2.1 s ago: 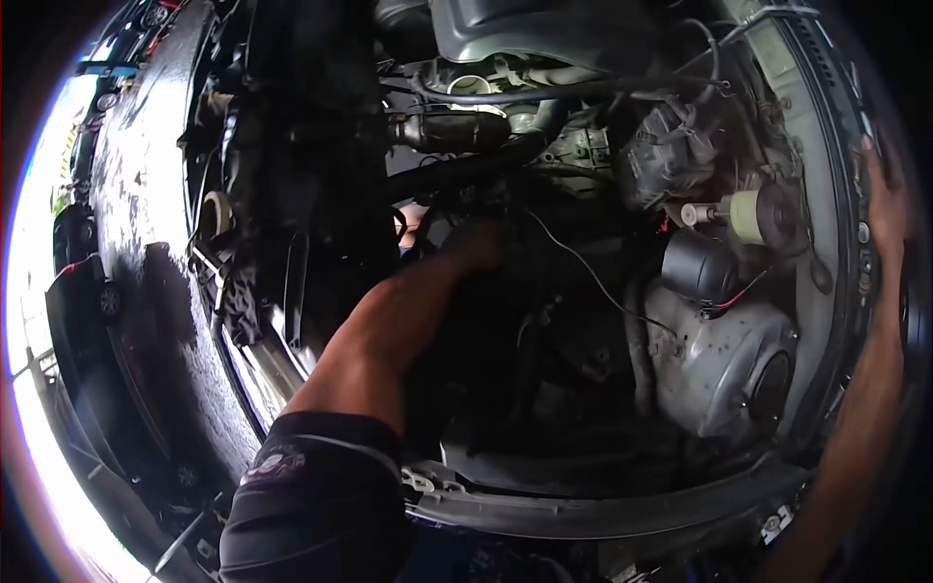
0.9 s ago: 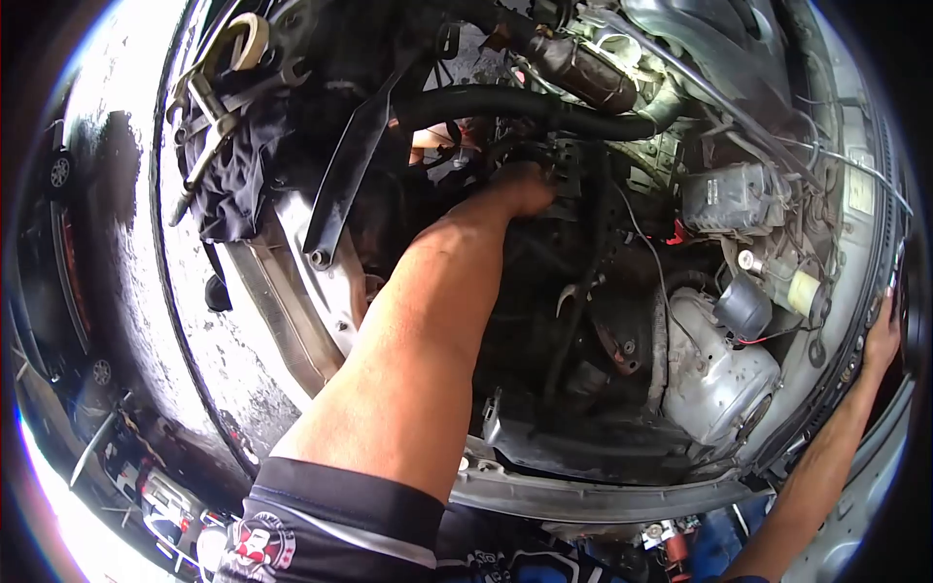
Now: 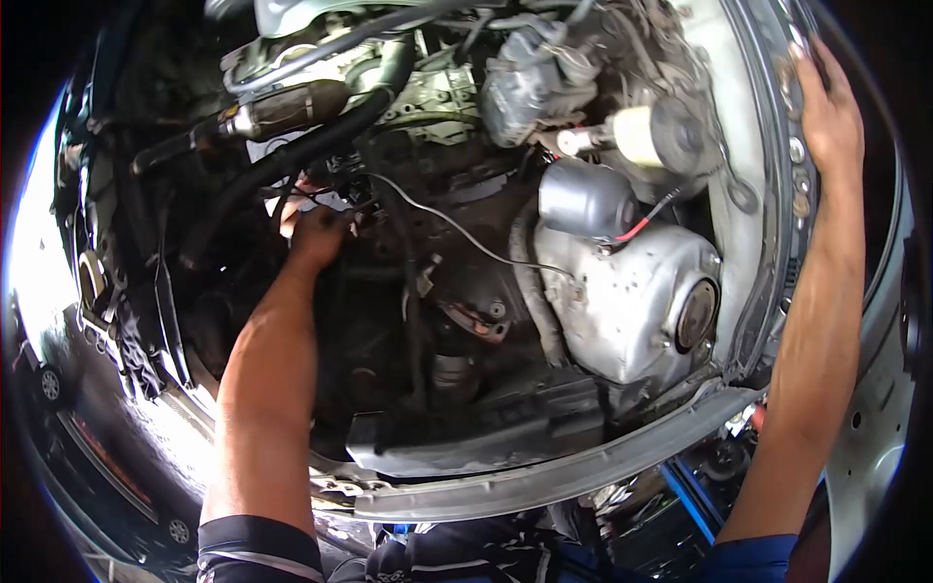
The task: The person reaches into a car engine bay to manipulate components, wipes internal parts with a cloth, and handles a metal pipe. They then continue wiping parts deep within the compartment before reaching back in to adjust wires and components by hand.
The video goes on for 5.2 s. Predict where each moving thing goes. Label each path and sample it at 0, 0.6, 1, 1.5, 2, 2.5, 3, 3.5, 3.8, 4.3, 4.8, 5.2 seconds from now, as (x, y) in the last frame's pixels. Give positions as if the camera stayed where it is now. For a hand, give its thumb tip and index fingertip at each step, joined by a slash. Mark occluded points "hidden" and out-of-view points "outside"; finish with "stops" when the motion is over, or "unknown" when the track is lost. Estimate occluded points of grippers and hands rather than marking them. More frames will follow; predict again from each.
dark purple-gray cloth: (137, 357) (137, 357) (137, 357) (137, 357) (137, 357) (137, 357) (137, 357) (137, 357) (137, 357) (137, 357) (142, 370) (138, 416)
left hand: (353, 212)/(342, 217) (345, 209)/(339, 219) (349, 211)/(339, 211) (353, 213)/(343, 212) (356, 211)/(342, 206) (351, 216)/(339, 206) (347, 209)/(337, 196) (144, 355)/(126, 344) (150, 377)/(133, 376) (135, 371)/(116, 362) (108, 350)/(104, 330) (99, 334)/(103, 320)

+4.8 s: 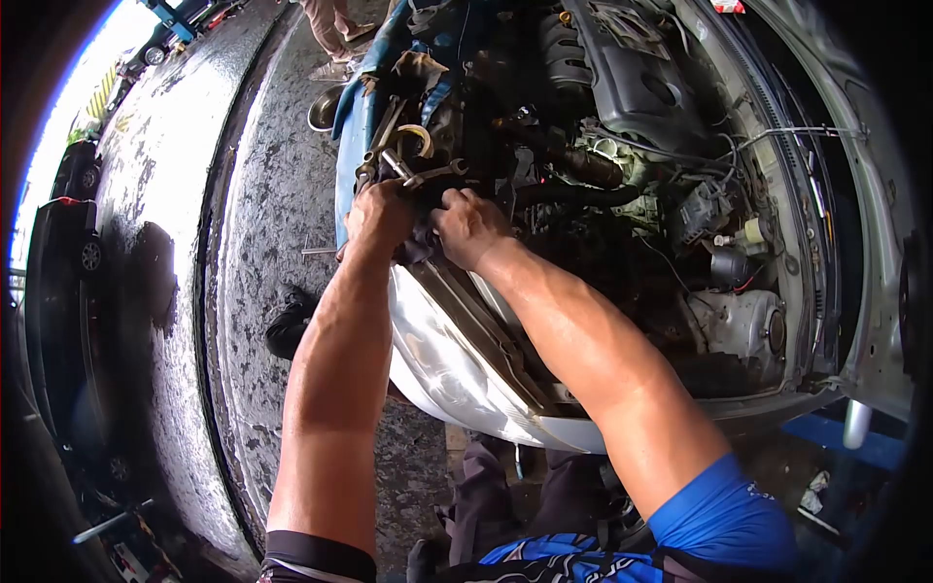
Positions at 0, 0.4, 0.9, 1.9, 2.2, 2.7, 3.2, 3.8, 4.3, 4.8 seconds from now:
dark purple-gray cloth: (420, 233) (409, 249) (424, 256) (638, 325) (687, 249) (716, 244) (692, 293) (606, 235) (578, 253) (583, 252)
metal T-handle wrench and spanner: (401, 176) (397, 167) (386, 181) (374, 144) (372, 85) (367, 108) (389, 104) stops
left hand: (407, 191)/(402, 181) (413, 174)/(403, 176) (418, 191)/(406, 187) (397, 153)/(379, 158) (411, 91)/(375, 91) (401, 117)/(370, 123) (638, 207)/(624, 195) (594, 242)/(578, 229) (579, 259)/(571, 253) (591, 259)/(573, 253)
right hand: (448, 223)/(440, 218) (455, 244)/(446, 239) (471, 265)/(462, 258) (684, 315)/(688, 304) (726, 285)/(727, 281) (745, 273)/(749, 266) (727, 295)/(731, 290) (812, 237)/(834, 220) stops

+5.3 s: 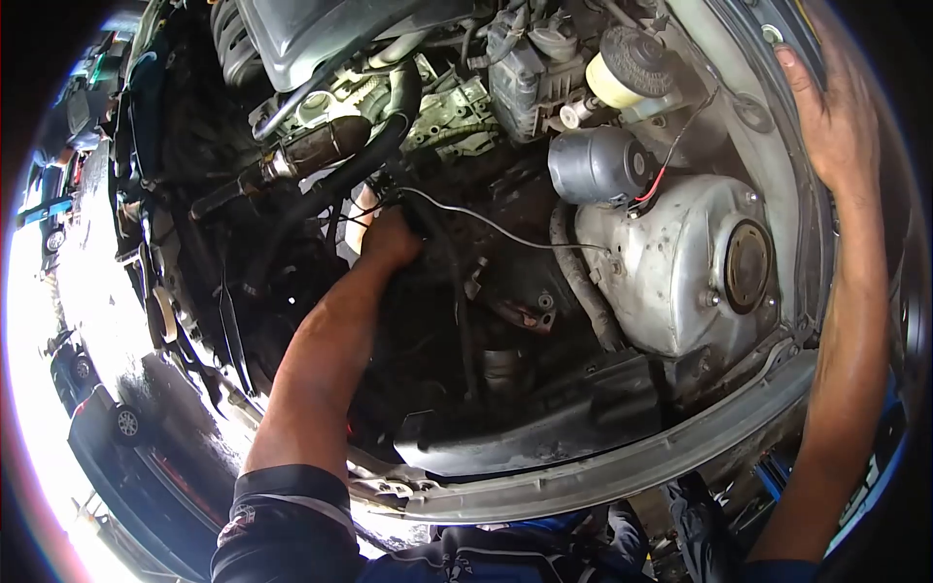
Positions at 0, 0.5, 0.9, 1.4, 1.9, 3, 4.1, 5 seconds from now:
left hand: (421, 230)/(407, 217) (422, 226)/(415, 217) (424, 224)/(421, 219) (424, 225)/(421, 220) (423, 223)/(420, 216) (418, 232)/(415, 222) (419, 229)/(410, 213) (245, 334)/(223, 295)

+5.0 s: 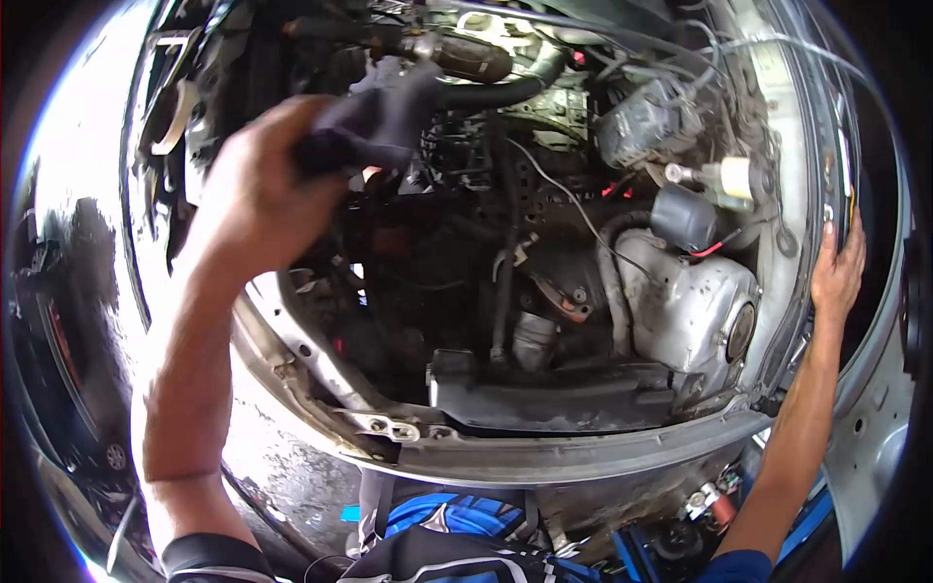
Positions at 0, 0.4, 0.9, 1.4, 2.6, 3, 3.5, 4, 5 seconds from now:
dark purple-gray cloth: (372, 124) (236, 195) (241, 194) stops
left hand: (327, 170)/(332, 110) (251, 234)/(213, 178) (253, 229)/(218, 173) (249, 228)/(218, 173) (243, 220)/(223, 171) stops

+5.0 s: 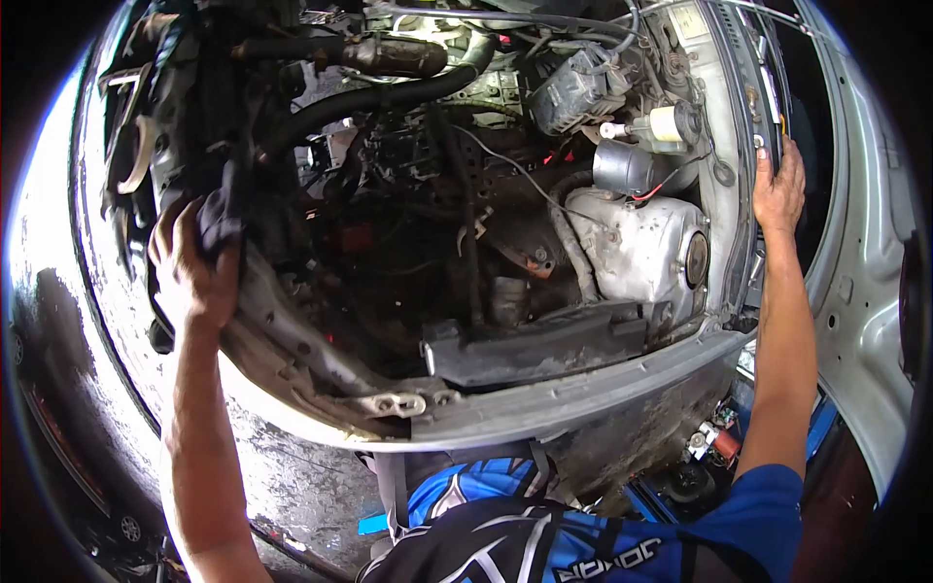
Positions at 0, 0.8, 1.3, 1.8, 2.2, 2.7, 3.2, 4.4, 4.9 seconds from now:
left hand: (224, 233)/(195, 194) (227, 236)/(194, 194) (230, 243)/(197, 194) (224, 237)/(196, 195) (227, 232)/(195, 195) (227, 230)/(197, 194) (229, 232)/(197, 193) (233, 247)/(197, 198) (242, 245)/(199, 207)
right hand: (763, 146)/(789, 133) (515, 142)/(524, 140) (518, 137)/(522, 139) (509, 149)/(514, 152) (606, 106)/(610, 84) (782, 185)/(791, 177) (777, 179)/(789, 171) (781, 181)/(794, 171) (785, 190)/(796, 174)

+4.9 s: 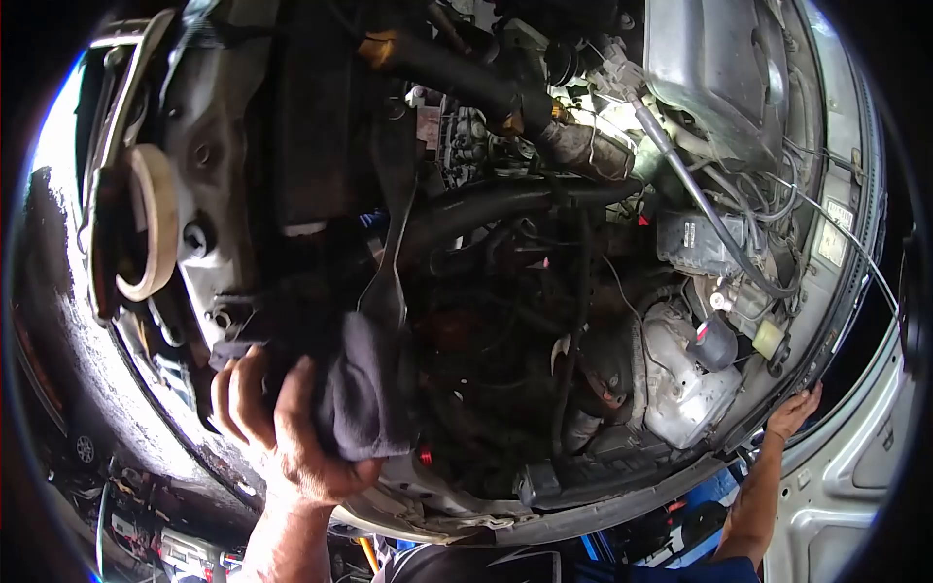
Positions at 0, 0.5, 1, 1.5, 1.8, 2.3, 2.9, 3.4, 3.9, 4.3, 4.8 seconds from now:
cable with red terminal cover: (643, 220) (643, 220) (643, 220) (643, 220) (643, 220) (643, 220) (643, 220) (643, 220) (643, 220) (643, 220) (624, 237)
left hand: (370, 415)/(293, 356) (373, 413)/(294, 353) (354, 410)/(296, 355) (359, 409)/(295, 352) (359, 411)/(295, 350) (365, 411)/(293, 351) (373, 412)/(295, 350) (351, 410)/(297, 355) (347, 409)/(303, 359) (353, 402)/(301, 362) (351, 417)/(292, 360)

